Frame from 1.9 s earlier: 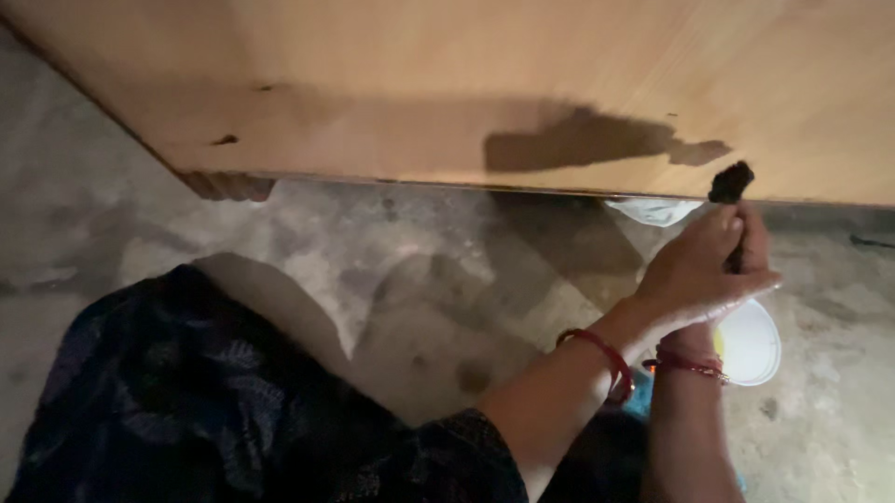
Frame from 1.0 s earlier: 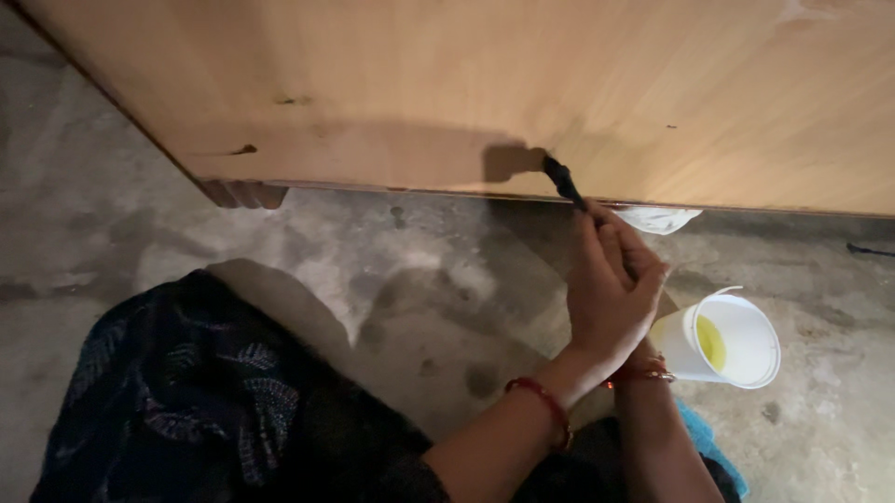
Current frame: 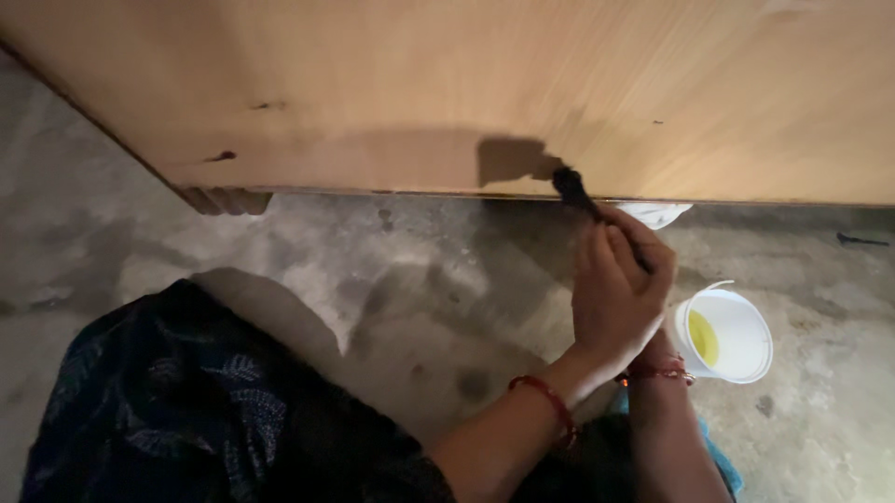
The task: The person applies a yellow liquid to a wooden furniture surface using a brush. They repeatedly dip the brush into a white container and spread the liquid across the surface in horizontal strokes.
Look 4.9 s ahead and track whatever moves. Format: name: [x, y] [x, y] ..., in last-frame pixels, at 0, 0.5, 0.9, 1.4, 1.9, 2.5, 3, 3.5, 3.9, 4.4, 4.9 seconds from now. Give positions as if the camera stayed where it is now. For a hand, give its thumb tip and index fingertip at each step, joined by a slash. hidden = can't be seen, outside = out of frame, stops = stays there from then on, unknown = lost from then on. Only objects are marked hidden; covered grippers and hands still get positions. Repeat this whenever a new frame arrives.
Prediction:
black paintbrush: [594, 211] [663, 207] [672, 203] [589, 203] [710, 188] [583, 197] [702, 187] [666, 186] [649, 192] [721, 170] [630, 171]
left hand: [673, 255]/[608, 219] [722, 264]/[685, 237] [697, 252]/[685, 205] [644, 253]/[603, 201] [729, 242]/[729, 207] [642, 243]/[590, 191] [724, 233]/[724, 214] [685, 238]/[681, 193] [710, 260]/[655, 192] [745, 192]/[741, 199] [684, 214]/[636, 170]
right hand: [619, 236]/[610, 218] [677, 224]/[676, 209] [671, 220]/[672, 202] [614, 228]/[609, 207] [703, 235]/[701, 219] [597, 232]/[600, 199] [702, 218]/[704, 192] [668, 222]/[669, 194] [666, 224]/[665, 199] [702, 216]/[696, 199] [643, 220]/[650, 181]

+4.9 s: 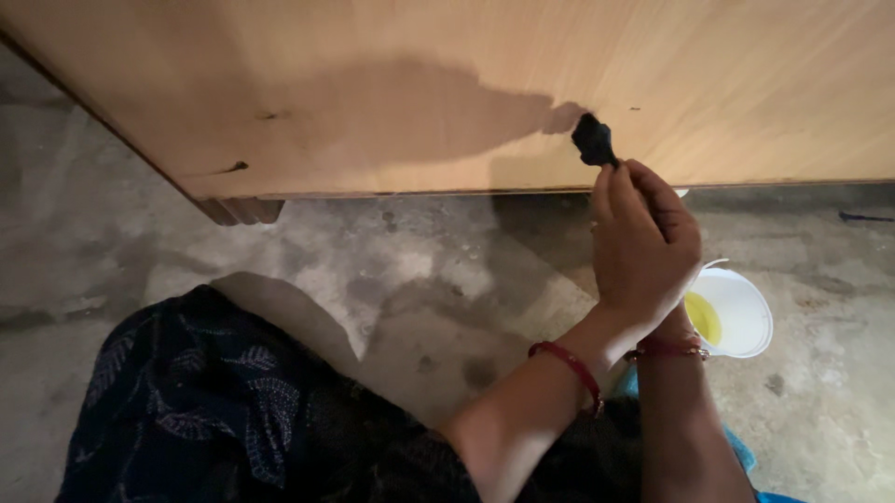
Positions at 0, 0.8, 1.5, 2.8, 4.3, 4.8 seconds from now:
black paintbrush: [613, 163] [672, 157] [704, 155] [704, 167] [653, 162] [652, 160]
left hand: [665, 200]/[619, 162] [714, 193]/[691, 166] [733, 195]/[716, 161] [728, 221]/[709, 168] [704, 213]/[675, 168] [722, 214]/[674, 170]
right hand: [628, 209]/[633, 172] [662, 209]/[673, 182] [694, 194]/[717, 164] [704, 190]/[716, 171] [666, 193]/[663, 170] [676, 198]/[676, 174]

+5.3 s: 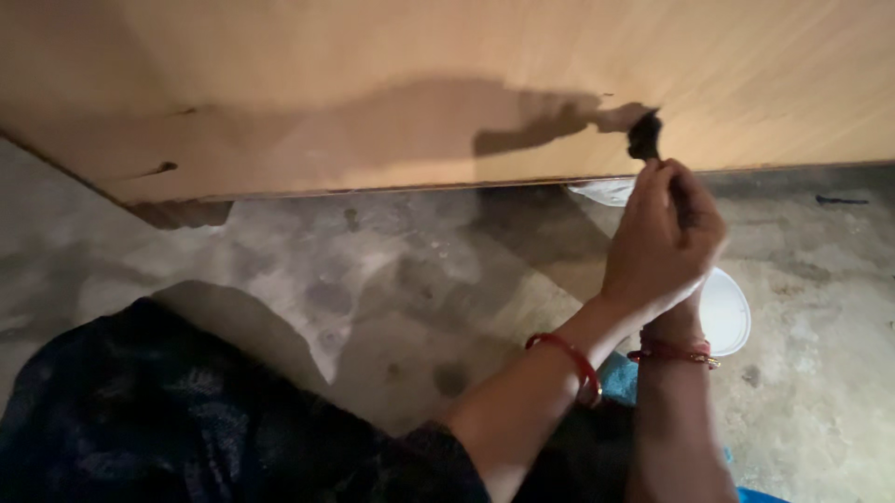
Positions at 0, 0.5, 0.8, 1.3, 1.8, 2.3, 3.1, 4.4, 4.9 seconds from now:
black paintbrush: [652, 161] [596, 163] [687, 157] [611, 168] [597, 171] [653, 179] [610, 174] [568, 152] [621, 130]
left hand: [712, 216]/[675, 163] [674, 228]/[615, 175] [739, 220]/[704, 165] [676, 219]/[634, 173] [663, 225]/[617, 172] [685, 229]/[676, 193] [672, 219]/[642, 186] [576, 144]/[569, 118] [561, 150]/[541, 113]
right hand: [664, 194]/[673, 170] [619, 200]/[616, 171] [694, 191]/[704, 174] [629, 203]/[633, 180] [614, 209]/[616, 189] [660, 200]/[668, 184] [631, 203]/[633, 185] [576, 165]/[575, 148] [629, 138]/[635, 117]

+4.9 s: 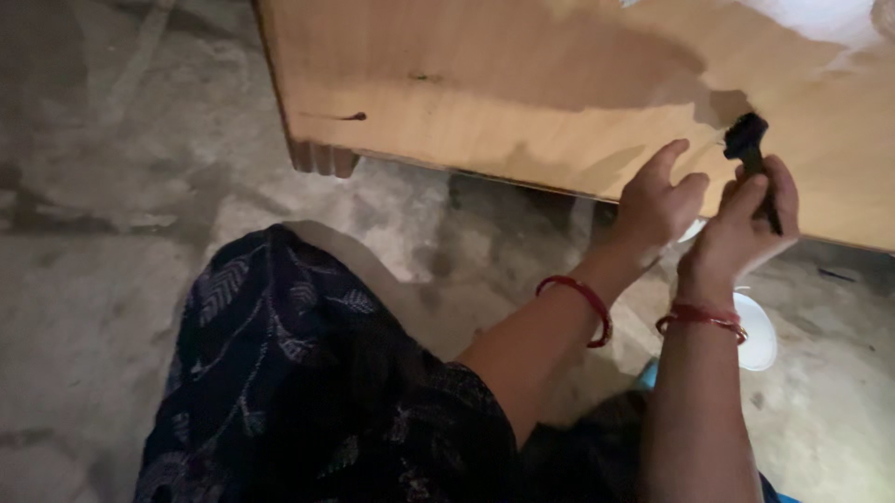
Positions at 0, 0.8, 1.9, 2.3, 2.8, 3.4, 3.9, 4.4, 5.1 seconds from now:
black paintbrush: [754, 168] [774, 157] [767, 135] [665, 110] [761, 141] [686, 124] [772, 117] [747, 118] [725, 122]
left hand: [702, 172]/[680, 140] [699, 167]/[692, 133] [787, 165]/[776, 129] [730, 155]/[696, 128] [793, 188]/[772, 139] [740, 186]/[702, 123] [774, 160]/[758, 108] [689, 131]/[703, 60] [649, 79]/[702, 11]
right hand: [761, 175]/[768, 160] [776, 170]/[785, 151] [760, 143]/[768, 141] [671, 113]/[678, 126] [759, 142]/[769, 145] [690, 150]/[702, 145] [770, 138]/[780, 124] [748, 131]/[761, 107] [728, 134]/[732, 110]

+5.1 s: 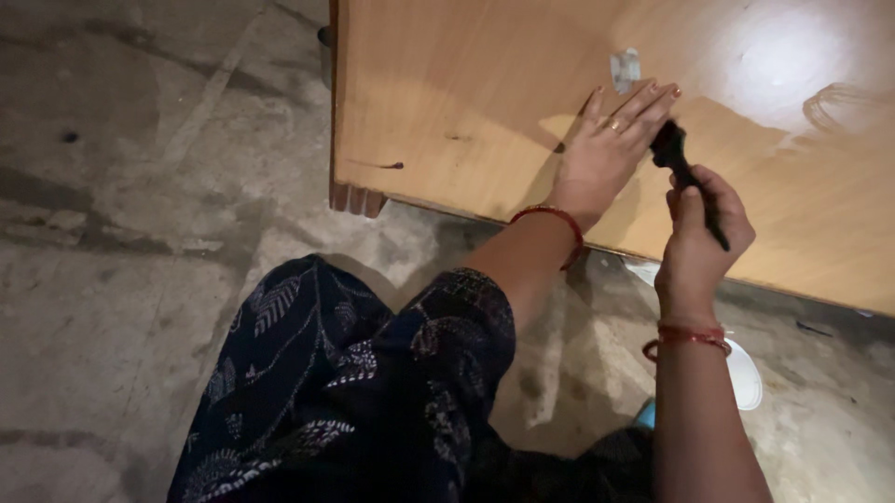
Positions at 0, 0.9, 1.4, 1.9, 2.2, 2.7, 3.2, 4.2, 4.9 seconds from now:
black paintbrush: [688, 180] [711, 174] [716, 179] [765, 186] [702, 171] [707, 192] [724, 192] [703, 226] [694, 227]
left hand: [629, 146]/[667, 99] [615, 153]/[659, 107] [611, 150]/[657, 106] [609, 156]/[655, 110] [610, 153]/[658, 109] [607, 154]/[658, 112] [612, 157]/[653, 109] [649, 158]/[699, 123] [640, 192]/[671, 154]
right hand: [691, 189]/[693, 172] [723, 184]/[721, 172] [725, 189]/[723, 175] [776, 196]/[774, 181] [710, 181]/[709, 166] [713, 201]/[715, 186] [730, 200]/[729, 184] [705, 230]/[708, 217] [696, 231]/[696, 217]

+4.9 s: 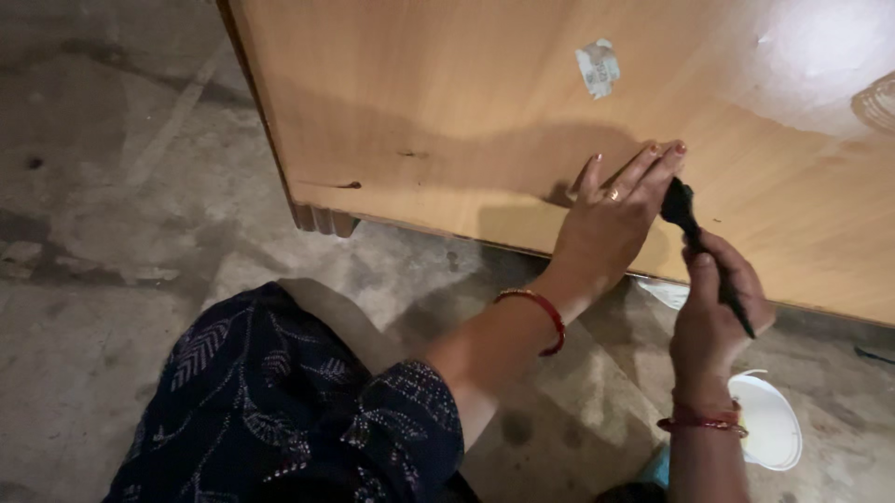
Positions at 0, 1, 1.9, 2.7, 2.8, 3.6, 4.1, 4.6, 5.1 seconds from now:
black paintbrush: [701, 250] [717, 257] [732, 262] [746, 273] [712, 266] [740, 278] [626, 274] [709, 282] [634, 272]
left hand: [634, 207]/[671, 161] [614, 227]/[650, 170] [614, 228]/[640, 184] [607, 223]/[629, 180] [605, 231]/[624, 184] [598, 247]/[613, 192] [591, 242]/[599, 212] [584, 256]/[602, 217] [582, 252]/[601, 209]
right hand: [704, 255]/[704, 238] [714, 268]/[723, 250] [728, 270]/[736, 251] [741, 278]/[749, 262] [706, 273]/[715, 255] [737, 284]/[742, 268] [625, 281]/[626, 260] [707, 285]/[711, 266] [637, 284]/[633, 265]

